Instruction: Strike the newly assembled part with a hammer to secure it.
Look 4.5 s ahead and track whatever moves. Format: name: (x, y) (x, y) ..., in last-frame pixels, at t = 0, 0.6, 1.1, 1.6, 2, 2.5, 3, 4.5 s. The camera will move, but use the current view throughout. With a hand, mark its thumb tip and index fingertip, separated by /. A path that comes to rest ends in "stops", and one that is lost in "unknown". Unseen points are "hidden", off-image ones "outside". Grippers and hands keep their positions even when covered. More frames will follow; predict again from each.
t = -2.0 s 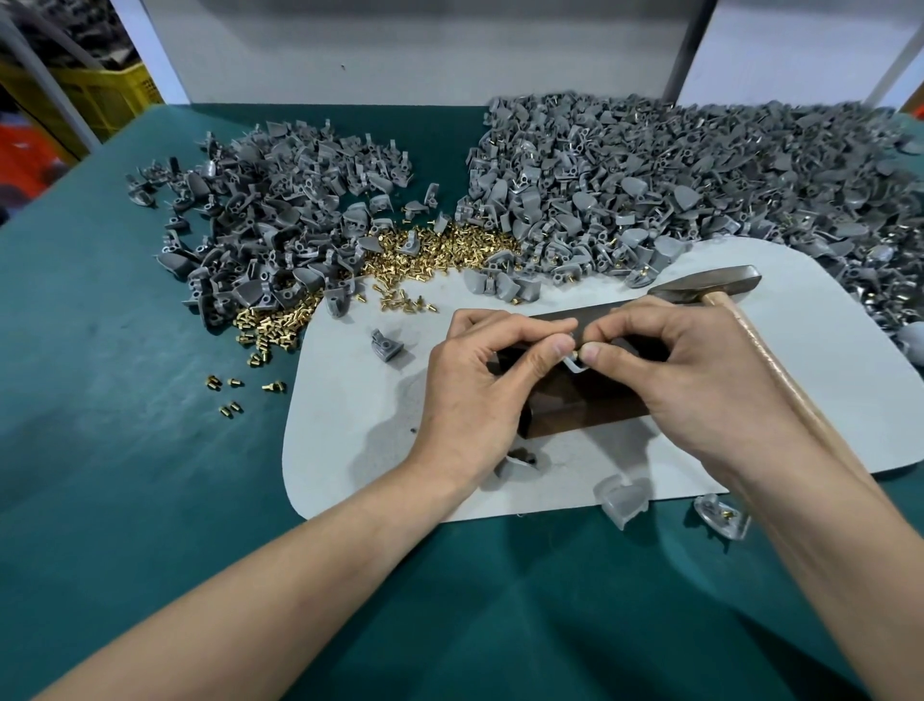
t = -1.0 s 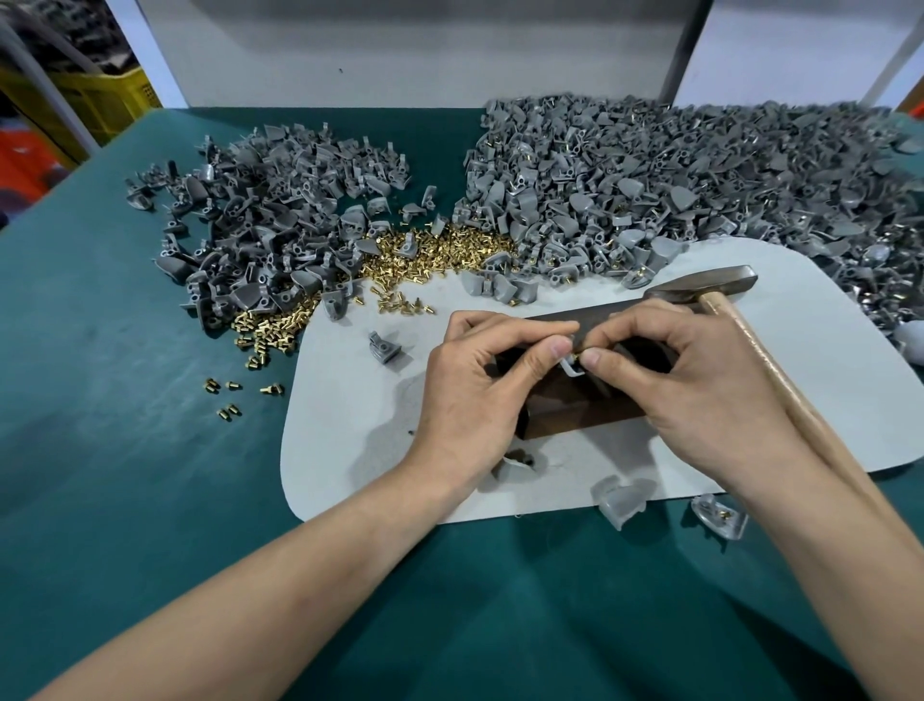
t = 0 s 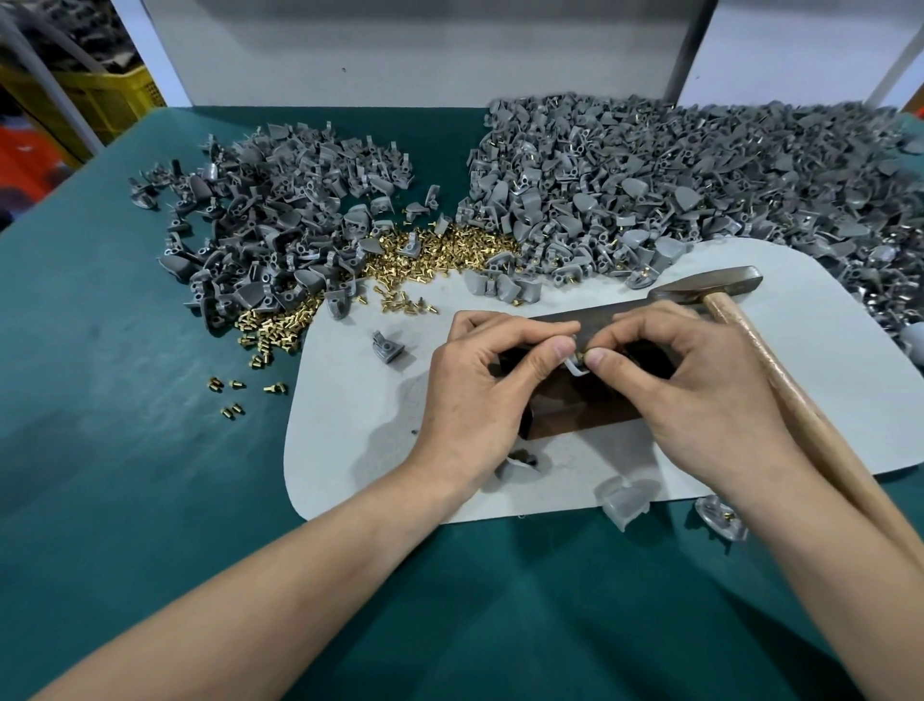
wooden-handled hammer: (775, 373) (775, 373) (775, 373) (775, 373) (775, 373) (777, 419) (905, 378) (773, 360)
left hand: (577, 341)/(582, 320) (580, 338)/(586, 315) (577, 339)/(584, 320) (578, 342)/(584, 321) (580, 341)/(586, 320) (567, 355)/(575, 335) (569, 358)/(576, 349) (566, 355)/(568, 361)
right hand: (578, 353)/(583, 352) (577, 356)/(580, 356) (573, 356)/(578, 355) (572, 357)/(572, 357) (585, 350)/(576, 353) (728, 388)/(759, 374) (798, 290)/(819, 283) (706, 340)/(680, 234)

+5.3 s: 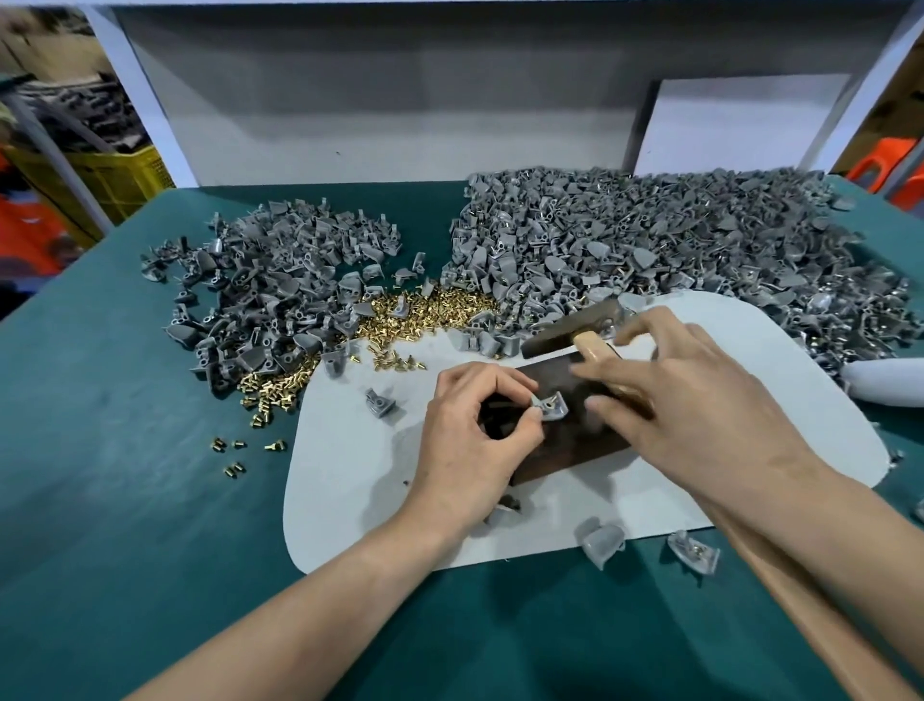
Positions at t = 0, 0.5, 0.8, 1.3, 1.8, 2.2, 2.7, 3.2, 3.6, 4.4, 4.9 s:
wooden-handled hammer: (664, 441) (631, 460) (611, 467) (623, 470) (635, 472) (664, 462) (652, 462) (658, 471) (653, 479) (648, 473) (644, 456)
right hand: (580, 397)/(558, 360) (540, 393)/(543, 395) (546, 387)/(534, 383) (549, 402)/(538, 398) (553, 413)/(547, 405) (558, 403)/(558, 397) (555, 413)/(552, 408) (550, 406)/(547, 404) (562, 413)/(562, 411) (550, 403)/(546, 405) (589, 369)/(585, 333)

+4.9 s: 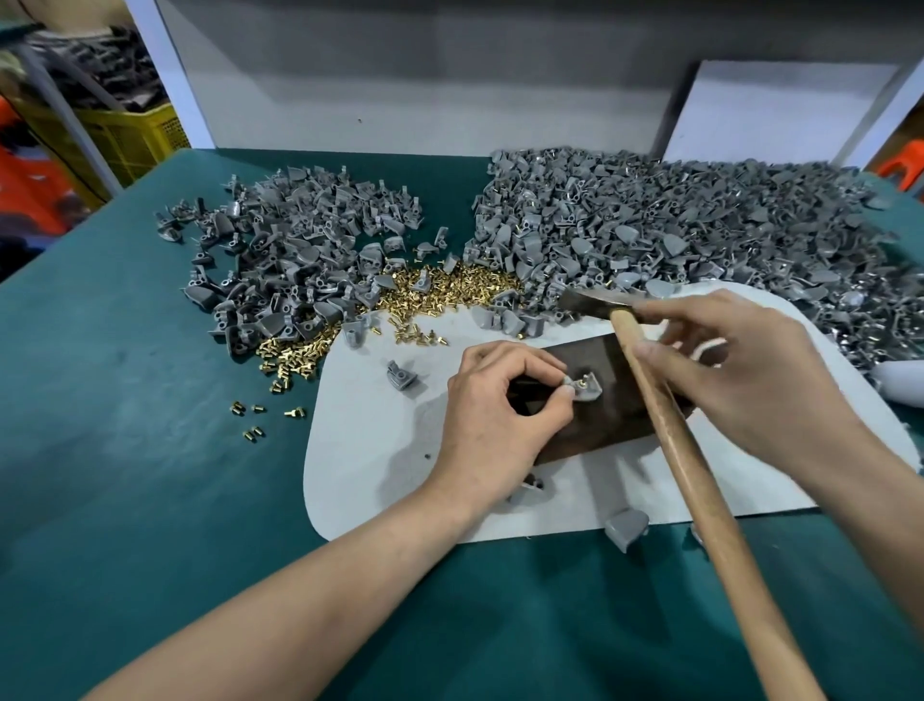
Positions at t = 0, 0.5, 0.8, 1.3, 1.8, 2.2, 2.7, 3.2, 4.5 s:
wooden-handled hammer: (679, 441) (748, 392) (708, 380) (683, 368) (694, 360) (687, 388) (738, 345) (698, 393) (689, 394)
small grey plastic part: (585, 387) (579, 382) (576, 383) (577, 385) (577, 384) (576, 387) (574, 384) (565, 380) (562, 388)
right hand: (622, 352)/(620, 315) (638, 318)/(661, 369) (682, 363)/(678, 397) (654, 403)/(625, 368) (654, 389)/(623, 365) (664, 406)/(632, 380) (704, 360)/(669, 348) (661, 392)/(667, 418) (658, 420)/(614, 385)

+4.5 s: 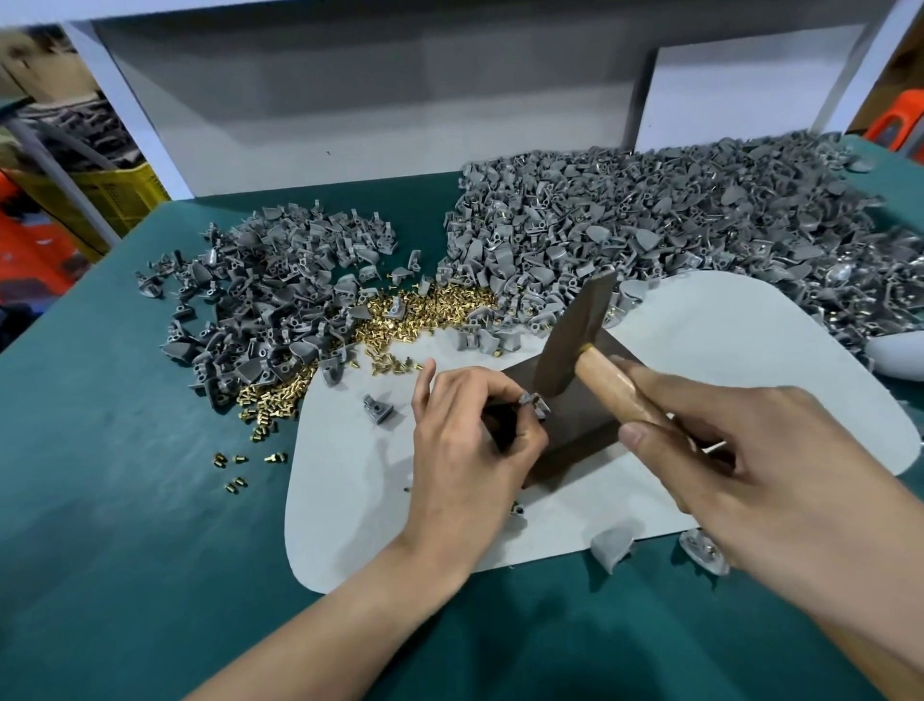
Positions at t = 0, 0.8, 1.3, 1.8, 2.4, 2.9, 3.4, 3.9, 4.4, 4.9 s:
wooden-handled hammer: (642, 412) (629, 412) (712, 412) (735, 456) (724, 484) stops
small grey plastic part: (536, 406) (539, 406) (541, 405) (546, 404) (535, 409) (542, 413) (536, 420) (536, 420) (542, 416) (546, 422)
left hand: (527, 406)/(519, 402) (527, 412)/(519, 407) (532, 398)/(526, 400) (534, 407)/(535, 399) (525, 414)/(521, 407) (545, 397)/(542, 368) (521, 383)/(527, 368) (536, 399)/(516, 376) (525, 394)/(523, 406) (533, 392)/(531, 409)
right hand: (617, 440)/(575, 405) (615, 443)/(563, 371) (653, 355)/(624, 334) (695, 342)/(694, 330) (539, 386)/(522, 376) (542, 395)/(552, 401) (523, 403)/(526, 364) (538, 386)/(541, 374) (532, 399)/(533, 392) (536, 423)/(536, 410)

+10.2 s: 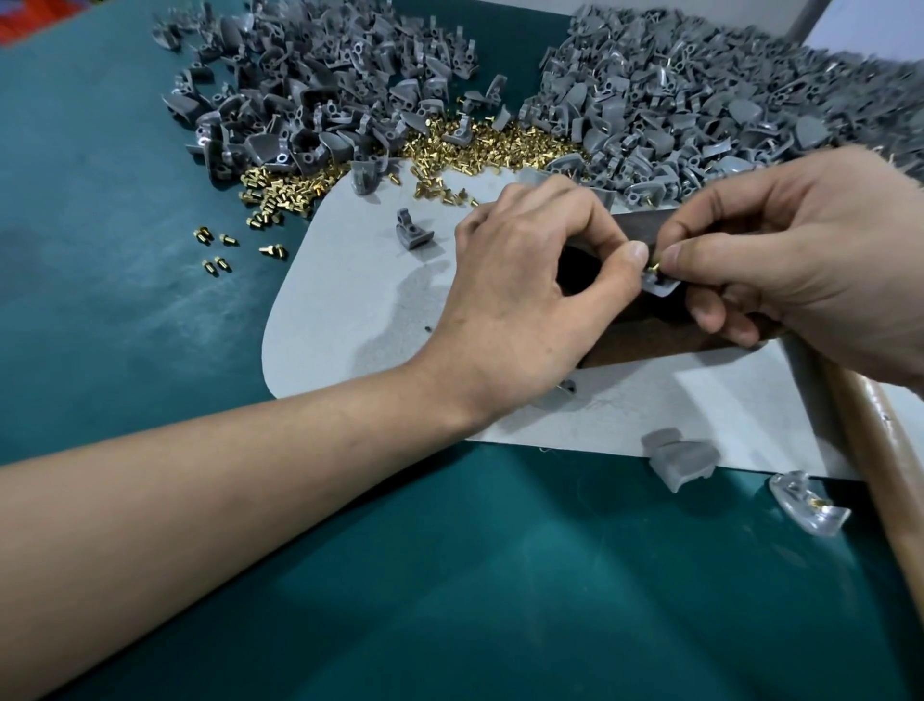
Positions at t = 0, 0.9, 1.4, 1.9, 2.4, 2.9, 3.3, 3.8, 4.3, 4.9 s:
wooden-handled hammer: (871, 422) (871, 422) (871, 422) (873, 409) hidden outside outside outside outside outside
small grey plastic part: (658, 285) (658, 284) (661, 285) (655, 277) (652, 272) (649, 269) (651, 267) (653, 265) (910, 196) (912, 213)
small brass pin: (655, 267) (653, 268) (663, 268) (659, 266) (655, 262) (653, 260) (651, 259) (650, 260) (899, 183) (905, 179)
left hand: (644, 240)/(628, 262) (648, 240)/(629, 261) (645, 243)/(627, 265) (628, 277)/(631, 268) (621, 275)/(632, 266) (623, 272)/(623, 276) (622, 270)/(627, 271) (628, 271)/(626, 275) (842, 220)/(826, 219) (849, 212)/(873, 210)
right hand: (642, 265)/(646, 273) (643, 261)/(649, 272) (707, 185)/(705, 214) (786, 342)/(840, 346) outside (819, 277)/(753, 232) (871, 250)/(805, 123) (845, 266)/(799, 171) outside/(886, 218) outside/(882, 233)

